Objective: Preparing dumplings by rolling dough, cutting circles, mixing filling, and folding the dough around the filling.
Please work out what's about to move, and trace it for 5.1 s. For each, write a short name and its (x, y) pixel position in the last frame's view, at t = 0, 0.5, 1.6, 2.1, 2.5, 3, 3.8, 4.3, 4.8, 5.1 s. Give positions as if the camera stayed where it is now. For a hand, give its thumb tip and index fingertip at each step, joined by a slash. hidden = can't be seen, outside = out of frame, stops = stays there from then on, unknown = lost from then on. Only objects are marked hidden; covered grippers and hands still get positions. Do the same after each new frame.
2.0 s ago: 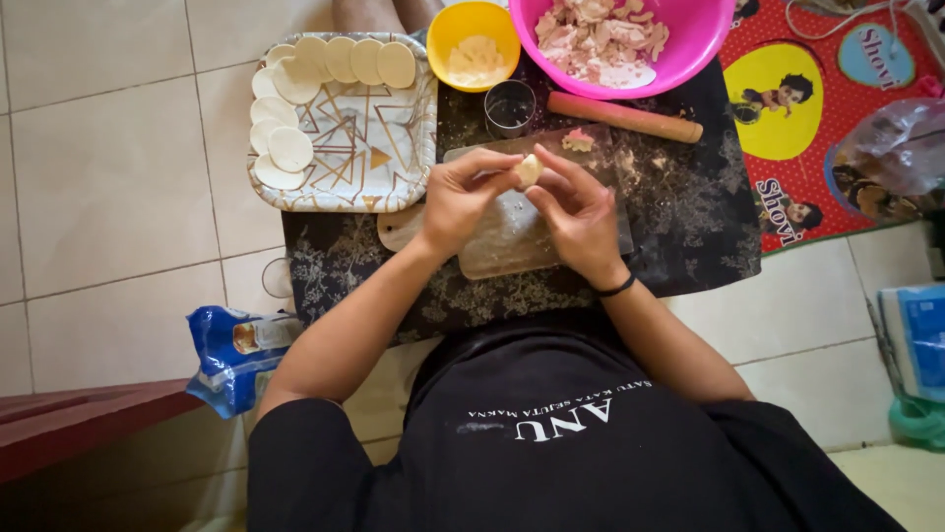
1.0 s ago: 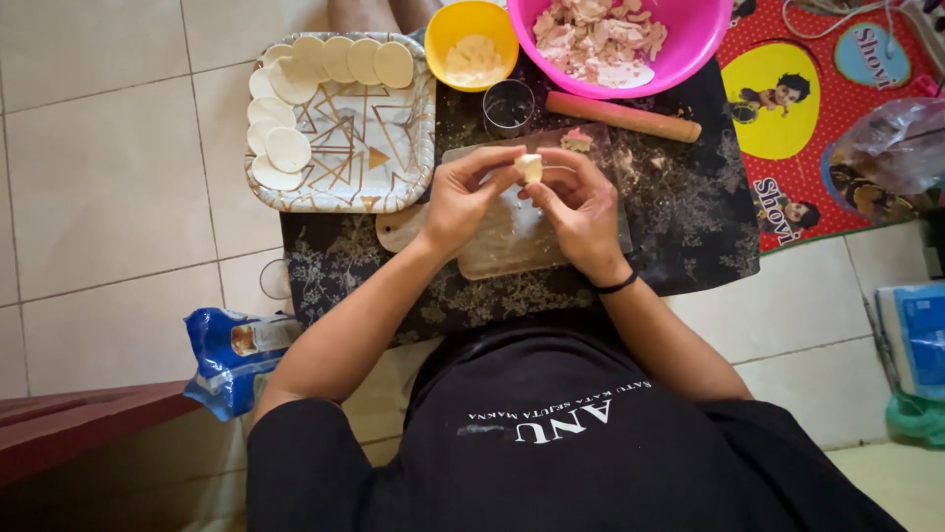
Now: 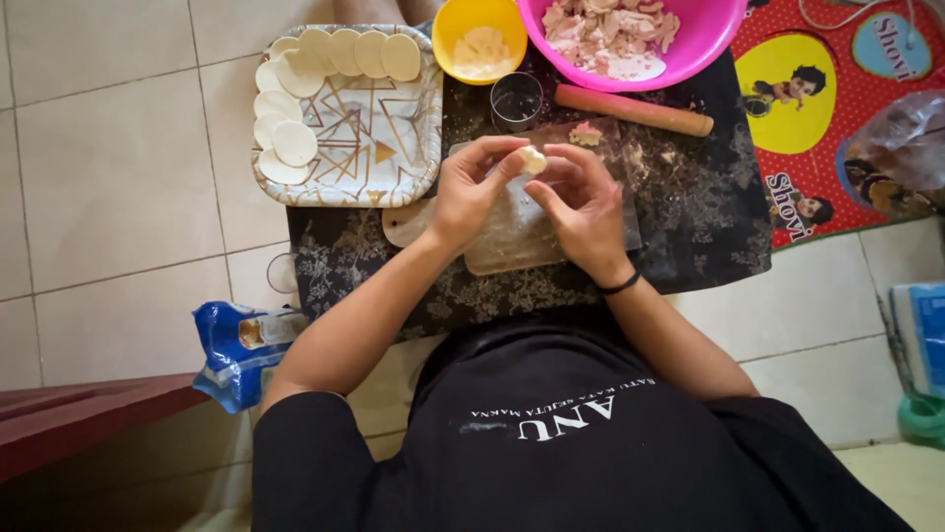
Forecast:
small pale dough piece: (532, 160) (534, 166) (531, 163) (535, 163) (537, 171) (538, 165) (536, 164) (532, 181) (533, 165) (531, 171)
left hand: (527, 156)/(528, 141) (540, 174)/(534, 151) (533, 170)/(533, 155) (535, 166)/(531, 142) (538, 168)/(534, 159) (534, 167)/(531, 148) (533, 168)/(531, 156) (535, 171)/(537, 162) (542, 169)/(532, 150) (537, 177)/(528, 166)
right hand: (524, 186)/(548, 145) (540, 168)/(544, 151) (530, 180)/(532, 155) (528, 182)/(539, 149) (531, 184)/(540, 164) (532, 181)/(549, 150) (539, 176)/(539, 153) (528, 185)/(532, 176) (537, 180)/(542, 154) (533, 182)/(535, 165)

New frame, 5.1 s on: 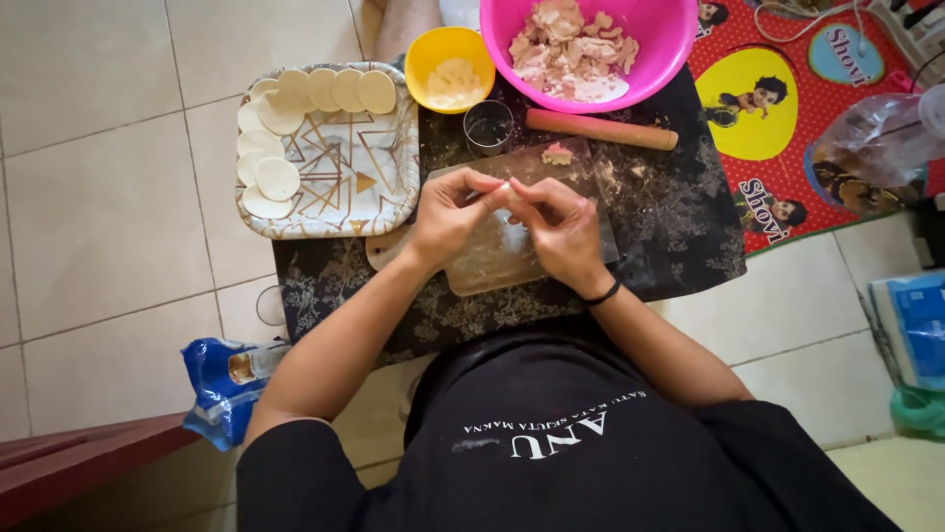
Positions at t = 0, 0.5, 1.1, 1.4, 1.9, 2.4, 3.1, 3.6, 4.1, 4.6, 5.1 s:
left hand: (513, 193)/(503, 183) (505, 181)/(502, 150) (504, 178)/(504, 164) (509, 189)/(501, 154) (510, 189)/(502, 177) (513, 185)/(505, 161) (508, 191)/(504, 173) (512, 192)/(506, 171) (510, 182)/(509, 164) stops
right hand: (508, 198)/(508, 182) (511, 199)/(520, 164) (504, 202)/(522, 153) (514, 192)/(521, 169) (514, 188)/(514, 172) (513, 191)/(514, 161) (502, 198)/(504, 183) (518, 191)/(527, 169) (514, 190)/(520, 173) (505, 195)/(510, 186) (503, 197)/(508, 167)

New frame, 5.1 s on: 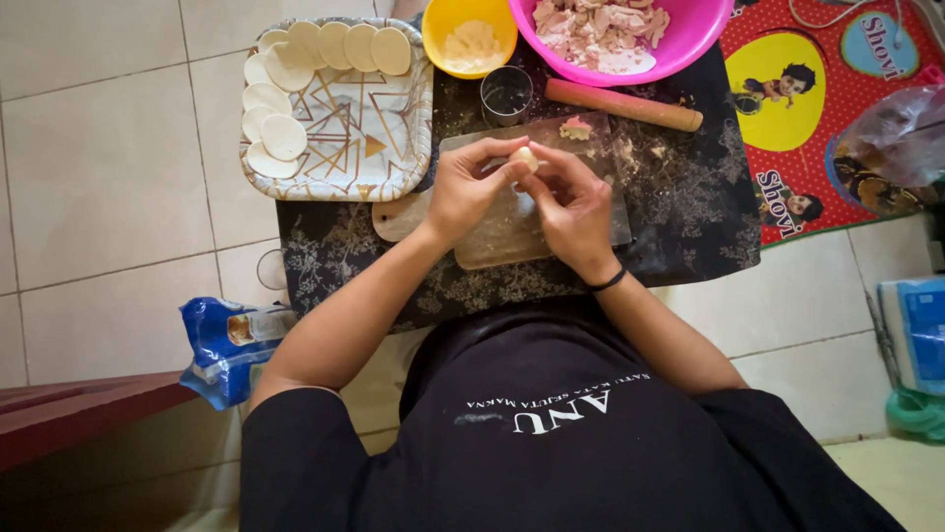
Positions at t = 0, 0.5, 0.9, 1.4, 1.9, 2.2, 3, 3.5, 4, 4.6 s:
left hand: (534, 161)/(530, 138) (521, 154)/(520, 139) (524, 152)/(524, 126) (532, 162)/(531, 146) (530, 168)/(526, 149) (527, 166)/(520, 160) (527, 159)/(527, 151) (527, 159)/(523, 141) (529, 163)/(523, 146) (533, 161)/(528, 136)
right hand: (522, 174)/(530, 142) (515, 178)/(548, 119) (538, 166)/(544, 144) (526, 170)/(533, 159) (521, 179)/(536, 135) (516, 181)/(526, 136) (527, 172)/(543, 149) (525, 169)/(535, 142) (524, 173)/(541, 136) (527, 173)/(549, 126)

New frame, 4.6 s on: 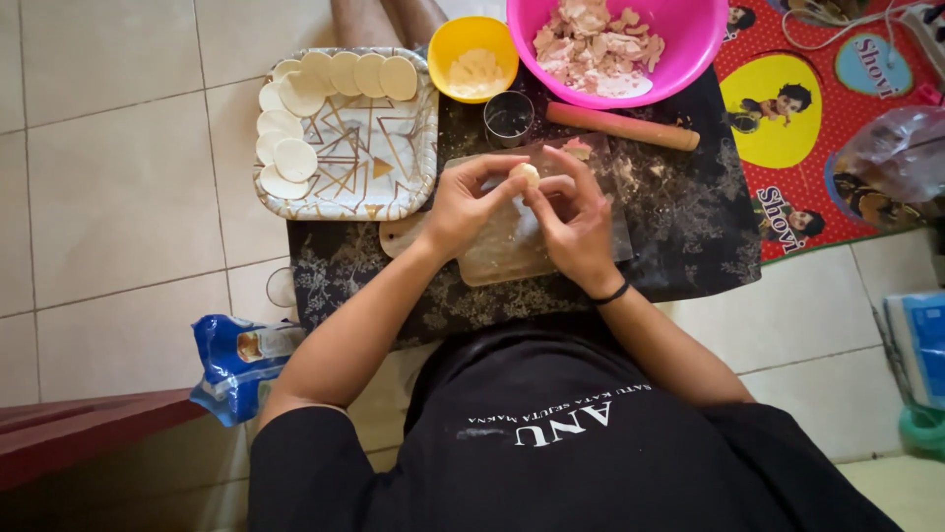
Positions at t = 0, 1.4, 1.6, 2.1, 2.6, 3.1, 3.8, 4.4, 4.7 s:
left hand: (531, 180)/(526, 156) (519, 175)/(514, 163) (522, 175)/(517, 161) (526, 186)/(520, 168) (521, 176)/(523, 165) (527, 186)/(524, 171) (527, 185)/(523, 176) stops
right hand: (526, 192)/(546, 147) (518, 200)/(528, 155) (514, 199)/(528, 151) (523, 194)/(539, 153) (530, 190)/(546, 146) (527, 195)/(538, 155) (525, 199)/(532, 184) (526, 195)/(530, 171) (522, 197)/(524, 177)

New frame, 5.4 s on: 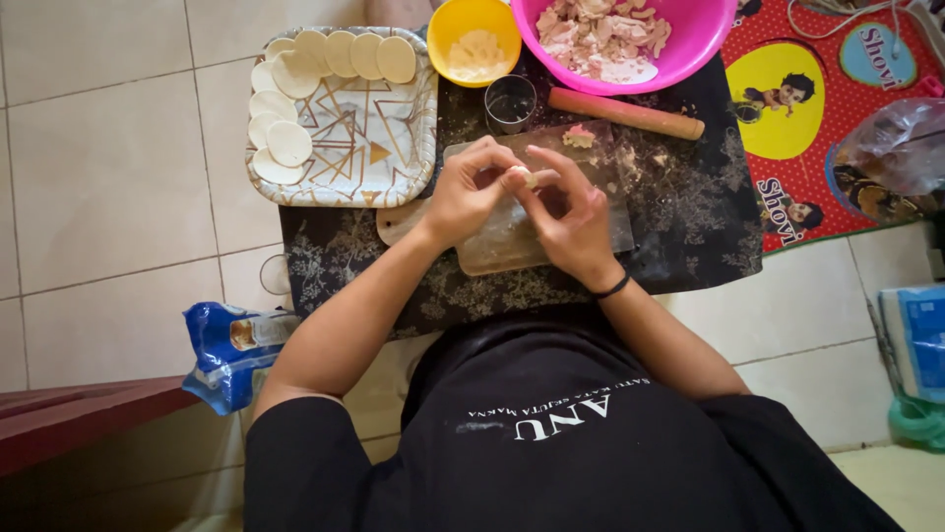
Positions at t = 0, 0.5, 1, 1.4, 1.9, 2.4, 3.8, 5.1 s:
left hand: (526, 173)/(528, 169) (524, 162)/(525, 132) (528, 170)/(526, 152) (525, 162)/(522, 146) (524, 162)/(522, 151) (531, 176)/(527, 155) (528, 163)/(526, 137) (523, 164)/(527, 153)

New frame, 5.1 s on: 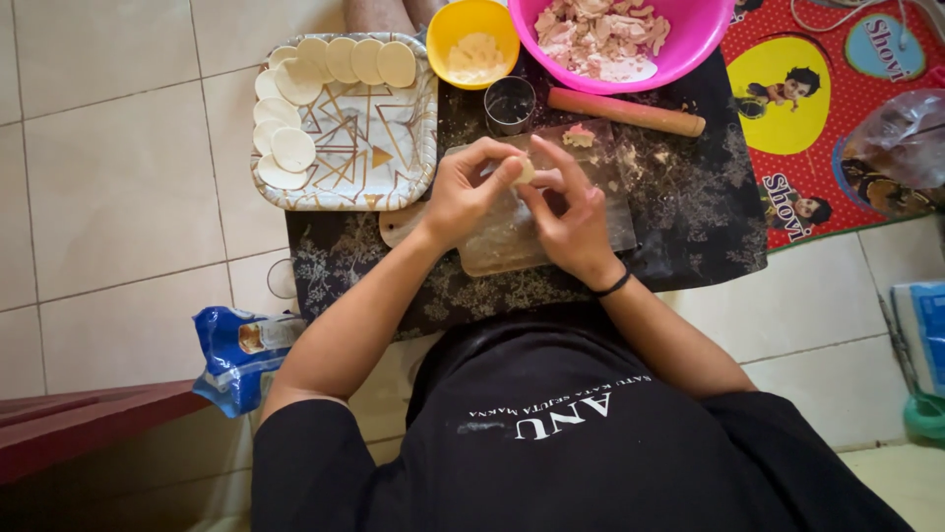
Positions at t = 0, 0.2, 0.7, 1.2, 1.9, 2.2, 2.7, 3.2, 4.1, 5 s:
left hand: (522, 166)/(526, 155) (524, 163)/(528, 145) (516, 152)/(515, 138) (533, 169)/(531, 151) (525, 167)/(523, 153) (527, 175)/(524, 158) (516, 156)/(517, 145) (526, 163)/(524, 142) (521, 159)/(519, 135) (522, 163)/(516, 146)
right hand: (518, 188)/(530, 139) (531, 181)/(542, 136) (527, 184)/(543, 131) (530, 183)/(539, 158) (524, 181)/(530, 152) (530, 184)/(535, 163) (516, 190)/(528, 144) (525, 177)/(526, 149) (519, 182)/(523, 145) (533, 172)/(537, 141)

